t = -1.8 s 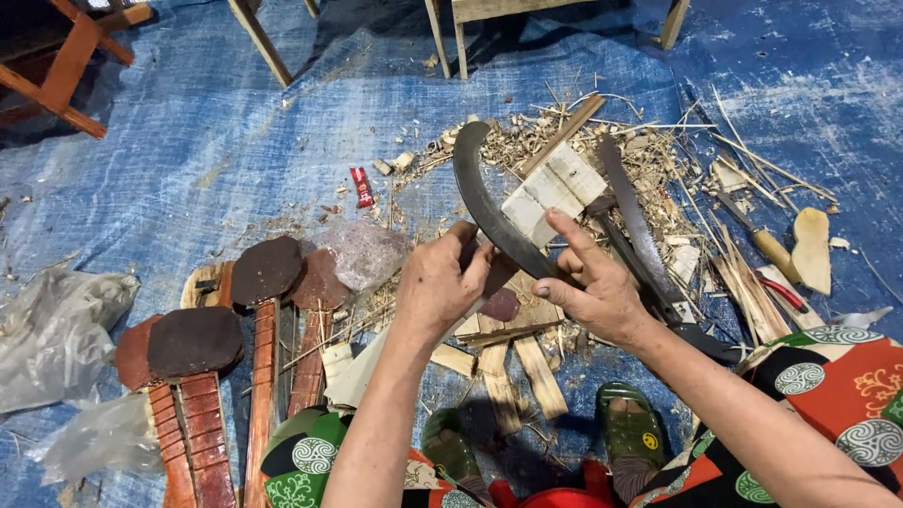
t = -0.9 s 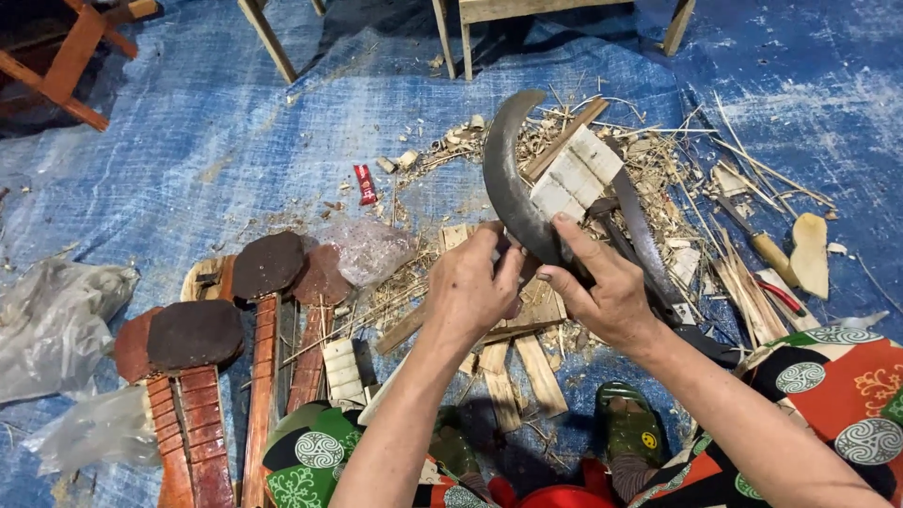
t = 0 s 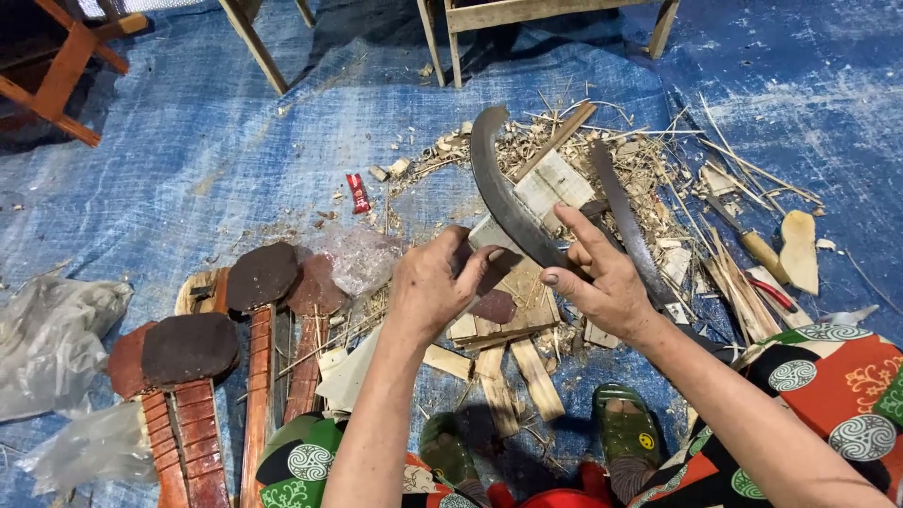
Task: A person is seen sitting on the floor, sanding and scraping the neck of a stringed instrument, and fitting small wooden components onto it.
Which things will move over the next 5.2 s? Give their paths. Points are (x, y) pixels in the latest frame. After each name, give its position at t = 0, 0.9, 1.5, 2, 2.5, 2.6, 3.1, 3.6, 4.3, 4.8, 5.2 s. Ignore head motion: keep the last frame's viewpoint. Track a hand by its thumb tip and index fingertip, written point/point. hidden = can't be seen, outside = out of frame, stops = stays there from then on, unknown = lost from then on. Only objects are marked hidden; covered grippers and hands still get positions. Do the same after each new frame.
pale wooden fretboard: (480, 247) (471, 254) (469, 258) (473, 262) (524, 253) (529, 250) (521, 209) (518, 217) (416, 235) (331, 229) (361, 203)
curved sickle knife: (515, 222) (545, 198) (538, 196) (538, 194) (593, 190) (598, 188) (483, 252) (477, 259) (535, 192) (636, 249) (645, 268)
left hand: (488, 254)/(470, 246) (476, 251)/(459, 253) (485, 256)/(466, 254) (484, 257)/(474, 247) (490, 312)/(489, 292) (493, 306)/(494, 291) (488, 279)/(483, 265) (471, 288)/(480, 272) (417, 262)/(404, 243) (340, 237)/(326, 224) (363, 232)/(349, 217)
right hand: (550, 272)/(564, 207) (573, 248)/(581, 183) (568, 253)/(590, 175) (563, 246)/(589, 175) (610, 225)/(598, 207) (615, 219)/(619, 217) (520, 307)/(538, 227) (516, 315)/(532, 234) (559, 242)/(563, 201) (642, 287)/(642, 248) (607, 274)/(615, 256)

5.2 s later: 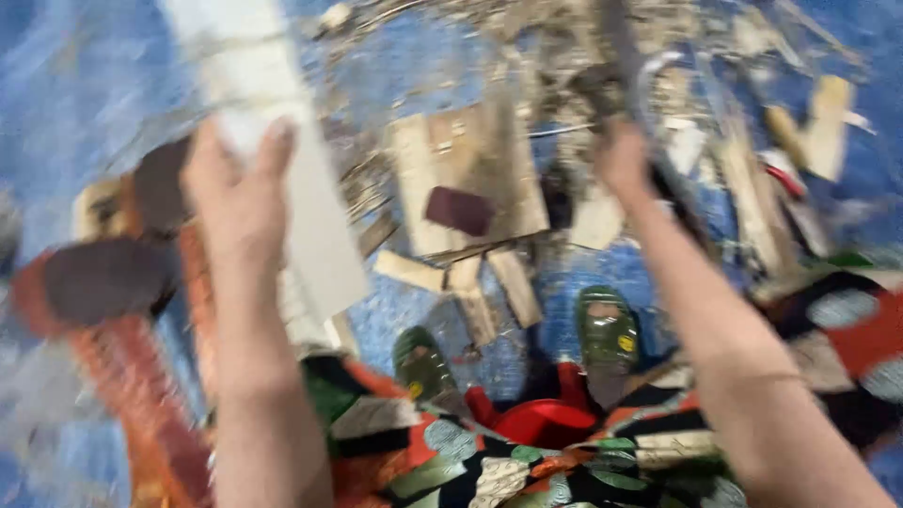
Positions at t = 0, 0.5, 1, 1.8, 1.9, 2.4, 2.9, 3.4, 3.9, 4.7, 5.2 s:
pale wooden fretboard: (261, 92) (266, 132) (270, 160) (243, 109) (245, 112) (273, 128) (264, 142) (268, 130) (266, 134) stops
small maroon sandpaper piece: (459, 210) (459, 210) (459, 210) (459, 210) (447, 207) (422, 283) (449, 329) stops
right hand: (595, 147)/(606, 124) outside (842, 221)/(869, 230) (477, 155)/(476, 165) (461, 192)/(462, 188) (430, 286)/(438, 280) (489, 207)/(492, 199) (487, 197)/(484, 187) (524, 184)/(542, 184) (569, 160)/(560, 160) (511, 144)/(518, 137)

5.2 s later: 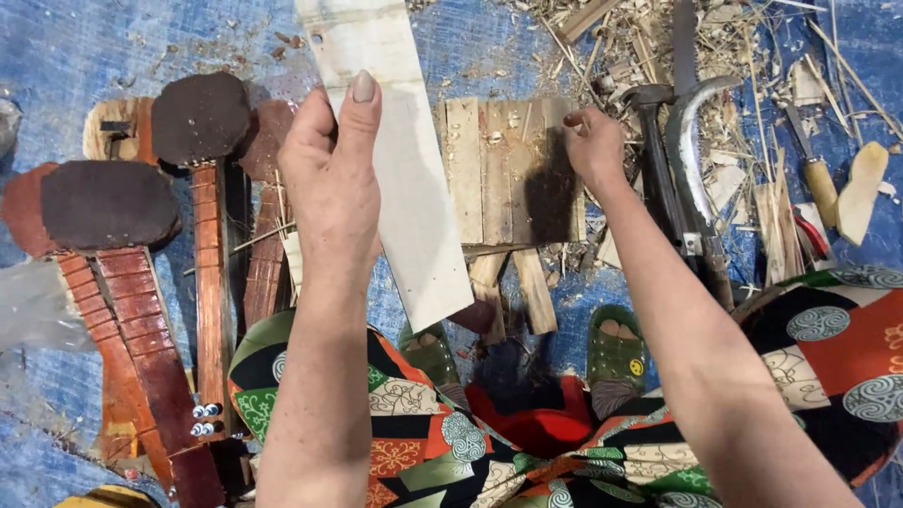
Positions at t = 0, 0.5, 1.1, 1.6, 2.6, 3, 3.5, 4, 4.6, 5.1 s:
pale wooden fretboard: (374, 78) (371, 54) (378, 54) (387, 60) (380, 64) (394, 68) (500, 174) (512, 183) (531, 210) (531, 210)
thin wooden fret stick: hidden hidden hidden hidden hidden hidden (616, 165) (577, 240) hidden hidden
left hand: (364, 92)/(383, 106) (366, 91)/(384, 97) (372, 86)/(389, 93) (382, 96)/(392, 109) (375, 98)/(385, 98) (391, 103)/(399, 115) (492, 183)/(485, 164) (501, 198)/(491, 179) (562, 245)/(565, 241) (541, 234)/(554, 233)
right hand: (563, 132)/(572, 127) (567, 128)/(575, 116) (583, 121)/(583, 125) (528, 104)/(527, 95) (550, 104)/(543, 105) (569, 124)/(550, 112) (633, 139)/(631, 145) (599, 226)/(600, 222) (566, 264)/(563, 253) (643, 299)/(640, 289)

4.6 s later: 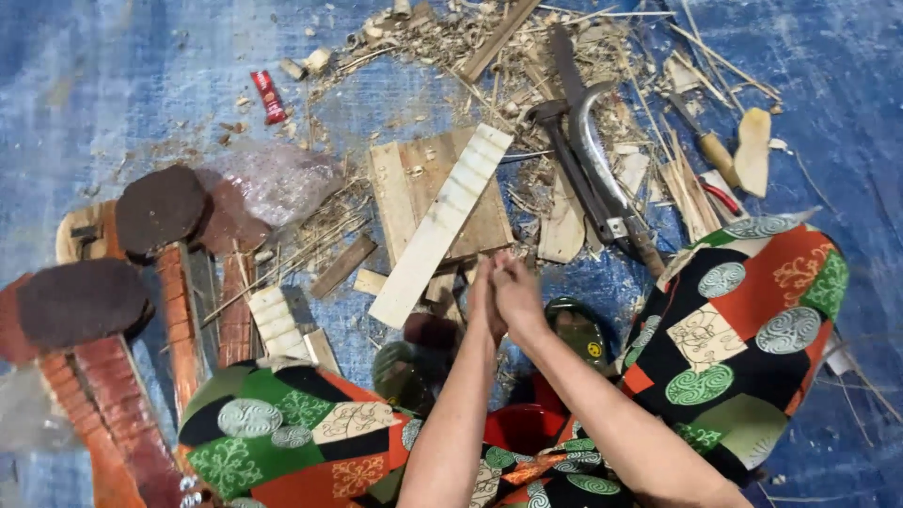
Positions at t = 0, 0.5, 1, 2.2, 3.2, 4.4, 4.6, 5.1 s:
small white glue bottle: (799, 216) (799, 216) (766, 209) (803, 2) (474, 215) (488, 211) (496, 218) (494, 237)
small translucent bottle cap: hidden hidden hidden hidden (441, 168) (366, 142) (338, 130) (315, 120)
thin wooden fret stick: hidden hidden (491, 257) hidden hidden (336, 177) (317, 169) (298, 166)
left hand: (484, 257)/(490, 253) (472, 252)/(485, 249) (469, 256)/(482, 256) (451, 205)/(450, 204) (453, 166)/(454, 137) (364, 135)/(369, 149) (346, 133)/(352, 133) (326, 131)/(335, 121)
right hand: (494, 273)/(492, 264) (531, 285)/(526, 276) (744, 217)/(763, 221) (790, 2)/(780, 1) (501, 217)/(485, 176) (492, 227)/(488, 188) (496, 233)/(493, 202) (496, 251)/(496, 222)

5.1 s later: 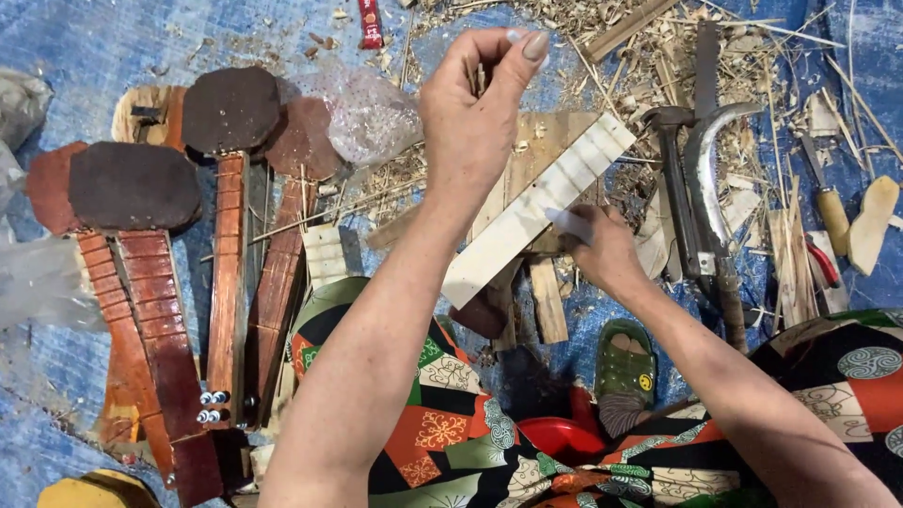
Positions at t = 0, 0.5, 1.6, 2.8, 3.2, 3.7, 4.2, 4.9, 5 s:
small white glue bottle: (571, 224) (564, 217) (568, 217) (580, 237) (582, 247) (665, 253) (661, 292) (637, 273) (637, 273)
small translucent bottle cap: (521, 37) (531, 31) hidden hidden hidden hidden (521, 66) (525, 77) (526, 82)
thin wooden fret stick: (480, 79) (490, 72) (479, 69) hidden hidden (505, 139) (525, 158) (536, 161) (537, 166)
left hand: (536, 50)/(531, 46) (546, 48)/(543, 53) (517, 44)/(519, 87) (491, 29)/(498, 74) (492, 39)/(502, 70) (506, 65)/(519, 84) (500, 60)/(516, 67) (502, 68)/(525, 66) (501, 71)/(524, 73)
right hand: (565, 239)/(573, 212) (567, 233)/(567, 205) (569, 232)/(572, 204) (574, 251)/(581, 230) (578, 258)/(588, 236) (657, 266)/(667, 266) (648, 293)/(674, 296) (558, 193)/(547, 175) (547, 183)/(543, 166)

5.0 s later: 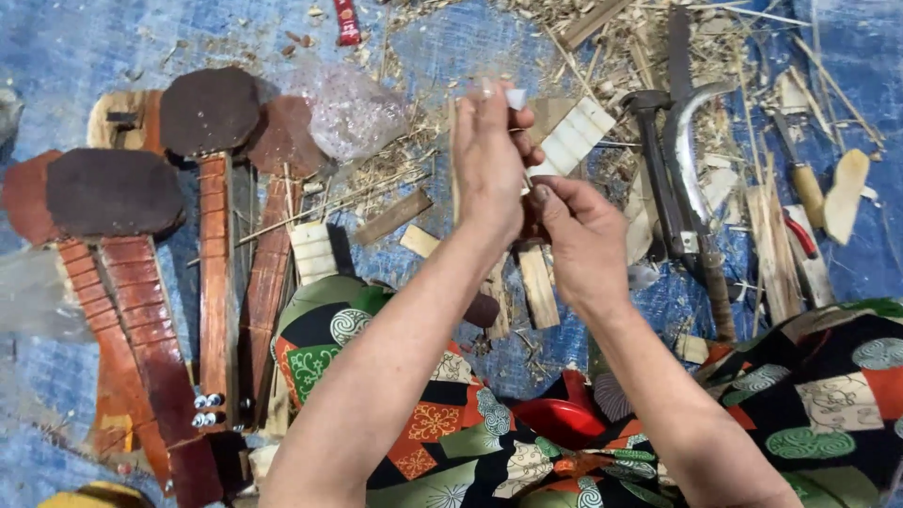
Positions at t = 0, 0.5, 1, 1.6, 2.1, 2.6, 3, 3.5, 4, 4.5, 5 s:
small translucent bottle cap: (515, 99) (479, 94) hidden hidden hidden hidden hidden hidden hidden hidden hidden
thin wooden fret stick: (529, 182) (530, 213) (511, 220) stops
left hand: (490, 89)/(513, 89) (456, 75)/(478, 102) (470, 180)/(471, 183) (481, 200)/(484, 199) (486, 200)/(487, 203) (489, 199)/(485, 202) (484, 197)/(481, 201) (489, 200)/(482, 202) (498, 209)/(482, 201) stops
right hand: (540, 198)/(535, 180) (545, 232)/(541, 233) (527, 230)/(527, 236) (520, 228)/(518, 234) (520, 229)/(517, 235) (519, 229)/(516, 236) (526, 222)/(518, 230) (519, 229)/(517, 231) stops

